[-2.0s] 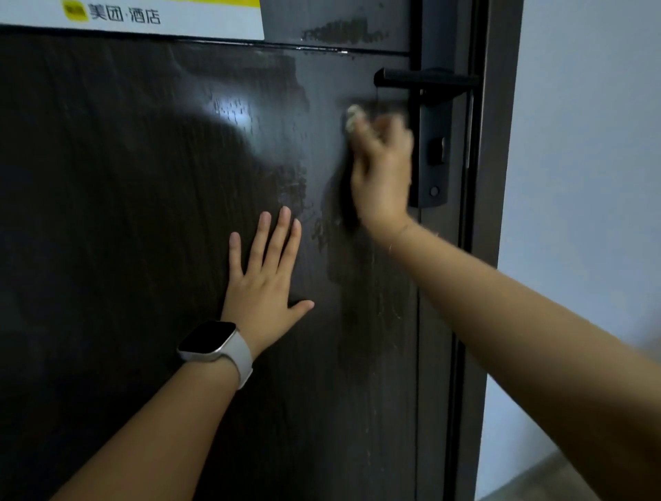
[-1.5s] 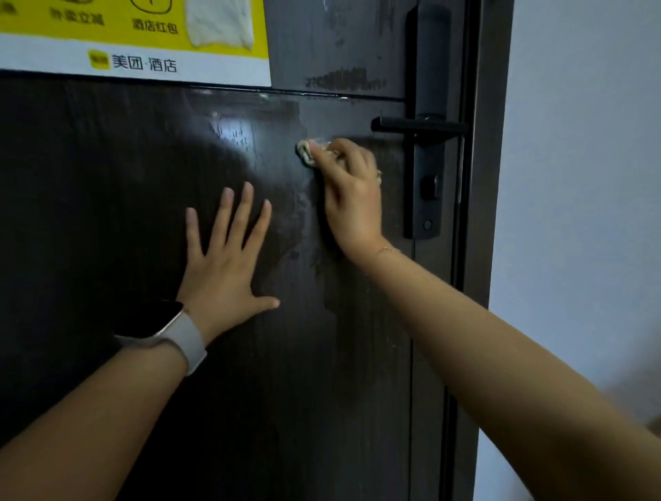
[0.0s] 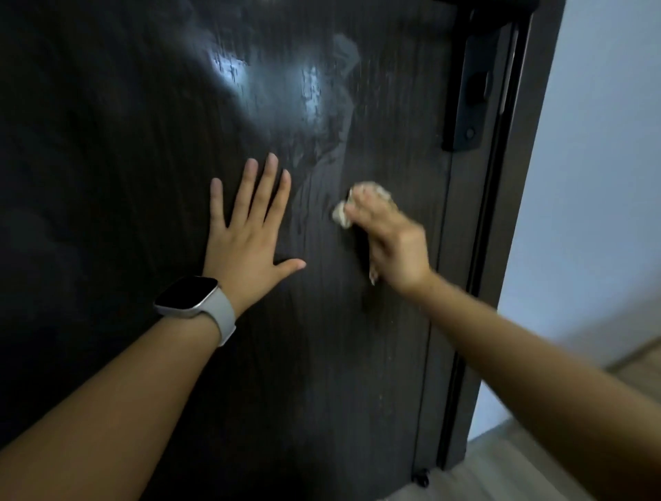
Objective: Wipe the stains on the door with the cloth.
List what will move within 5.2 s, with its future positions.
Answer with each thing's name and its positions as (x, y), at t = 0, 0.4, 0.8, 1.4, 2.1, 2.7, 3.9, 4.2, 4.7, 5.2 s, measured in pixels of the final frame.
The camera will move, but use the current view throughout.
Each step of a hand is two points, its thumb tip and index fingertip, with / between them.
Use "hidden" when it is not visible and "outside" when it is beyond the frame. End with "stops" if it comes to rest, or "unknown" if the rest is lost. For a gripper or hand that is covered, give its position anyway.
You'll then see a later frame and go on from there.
green and white checkered cloth: (362, 199) (356, 145) (314, 102) (398, 148) (409, 162) (412, 203) (394, 303) (369, 304) (378, 361) (372, 409)
left hand: (301, 260)/(280, 169) (300, 262)/(282, 170) (288, 270)/(275, 164) (286, 271)/(281, 169) (315, 262)/(333, 176) (348, 264)/(351, 175) (334, 319)/(348, 261) (321, 345)/(327, 285) stops
right hand: (373, 223)/(350, 201) (353, 181)/(329, 149) (322, 111)/(309, 96) (403, 152)/(390, 137) (422, 181)/(406, 152) (431, 174)/(428, 154) (407, 280)/(416, 268) (374, 298)/(386, 282) (392, 347)/(403, 339) (393, 392)/(400, 391)

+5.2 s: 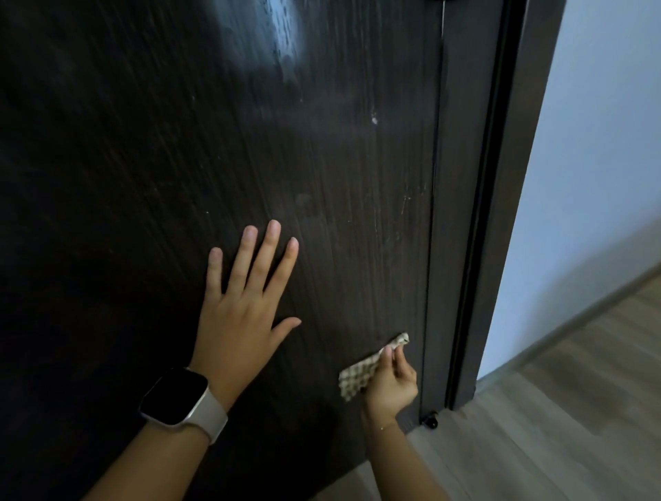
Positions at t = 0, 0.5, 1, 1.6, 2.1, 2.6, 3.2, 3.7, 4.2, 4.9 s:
green and white checkered cloth: (367, 369) (358, 402) (365, 398) (396, 351) (402, 318) (408, 242) (335, 257) (396, 180) (386, 159) (257, 212)
left hand: (290, 315)/(284, 234) (293, 322)/(302, 250) (310, 373)/(323, 305) (314, 370)/(325, 307) (312, 351)/(309, 289) (310, 344)/(299, 284) (297, 327)/(271, 263) (297, 326)/(270, 262) (278, 336)/(257, 267) (215, 354)/(172, 280)
right hand: (389, 349)/(398, 346) (375, 383)/(381, 381) (386, 377)/(391, 376) (411, 336)/(420, 330) (409, 311)/(415, 297) (409, 266)/(415, 237) (351, 285)/(331, 245) (417, 211)/(400, 171) (400, 172)/(382, 146) (291, 229)/(256, 200)

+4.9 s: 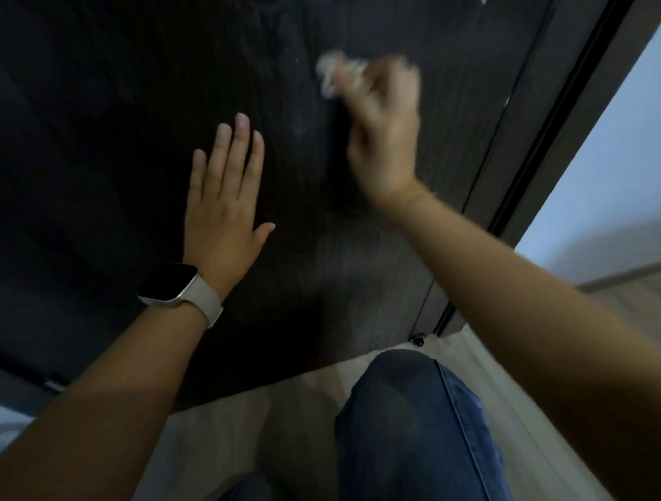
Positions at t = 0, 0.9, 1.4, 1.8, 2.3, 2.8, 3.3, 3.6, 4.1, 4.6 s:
green and white checkered cloth: (342, 76) (268, 199) (237, 347) (238, 336) (270, 342) (278, 358) (239, 363) (241, 371) (321, 318) (413, 222)
left hand: (267, 218)/(250, 130) (220, 215)/(203, 142) (232, 371)/(229, 364) (193, 352)/(203, 353) (273, 382)/(267, 350) (278, 377)/(272, 385) (235, 338)/(251, 335) (242, 341)/(256, 332) (282, 304)/(280, 285) (307, 244)/(273, 163)
right hand: (370, 103)/(345, 62) (287, 207)/(266, 188) (246, 318)/(253, 317) (300, 294)/(294, 300) (286, 292)/(282, 300) (297, 294)/(293, 298) (276, 365)/(263, 366) (281, 349)/(262, 354) (334, 305)/(332, 299) (421, 222)/(427, 210)

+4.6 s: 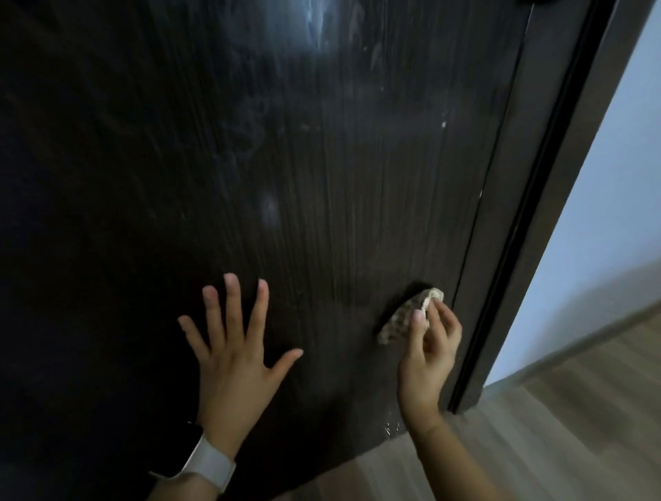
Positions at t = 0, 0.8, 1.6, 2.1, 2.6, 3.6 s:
green and white checkered cloth: (408, 315) (386, 295) (286, 299) (347, 225) (380, 176) (349, 18)
left hand: (298, 350)/(256, 278) (263, 339)/(233, 276) (244, 364)/(195, 251) (232, 348)/(189, 261) (238, 291)/(166, 197) (225, 293)/(164, 197)
right hand: (416, 314)/(421, 301) (384, 293)/(388, 287) (282, 301)/(261, 297) (328, 240)/(316, 211) (393, 152)/(402, 135) (358, 6)/outside

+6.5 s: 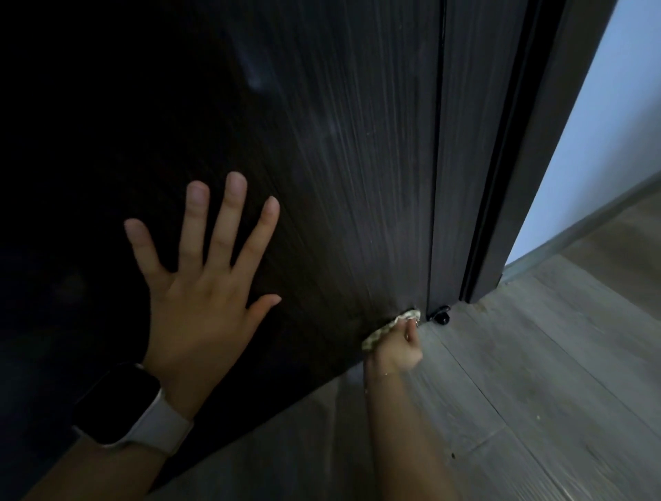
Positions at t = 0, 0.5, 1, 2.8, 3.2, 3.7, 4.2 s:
green and white checkered cloth: hidden (383, 304) (365, 233) (343, 331) (371, 320) (343, 318) (280, 321)
left hand: (271, 289)/(261, 192) (265, 291)/(261, 193) (265, 295)/(261, 197) (226, 352)/(234, 284) (225, 348)/(233, 283) (189, 362)/(191, 289) (116, 388)/(96, 305)

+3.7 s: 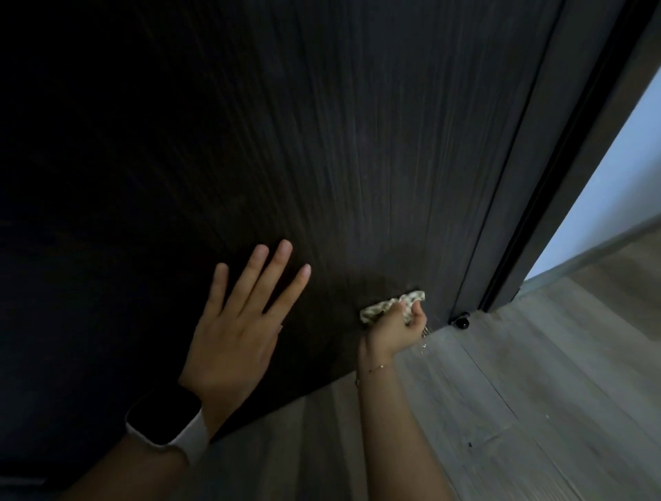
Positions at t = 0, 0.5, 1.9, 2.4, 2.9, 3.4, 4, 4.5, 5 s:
green and white checkered cloth: (390, 307) (345, 300) (321, 353) (308, 321) (204, 358) (435, 206) hidden (563, 78) outside
left hand: (274, 324)/(300, 257) (220, 336)/(239, 258) (172, 327)/(199, 267) (156, 344)/(140, 268) (147, 342)/(142, 267) (299, 273)/(299, 152) outside outside outside
right hand: (396, 302)/(408, 296) (353, 291)/(367, 285) (325, 345)/(340, 340) (315, 318)/(335, 312) (224, 338)/(235, 331) (456, 178)/(495, 146) unknown

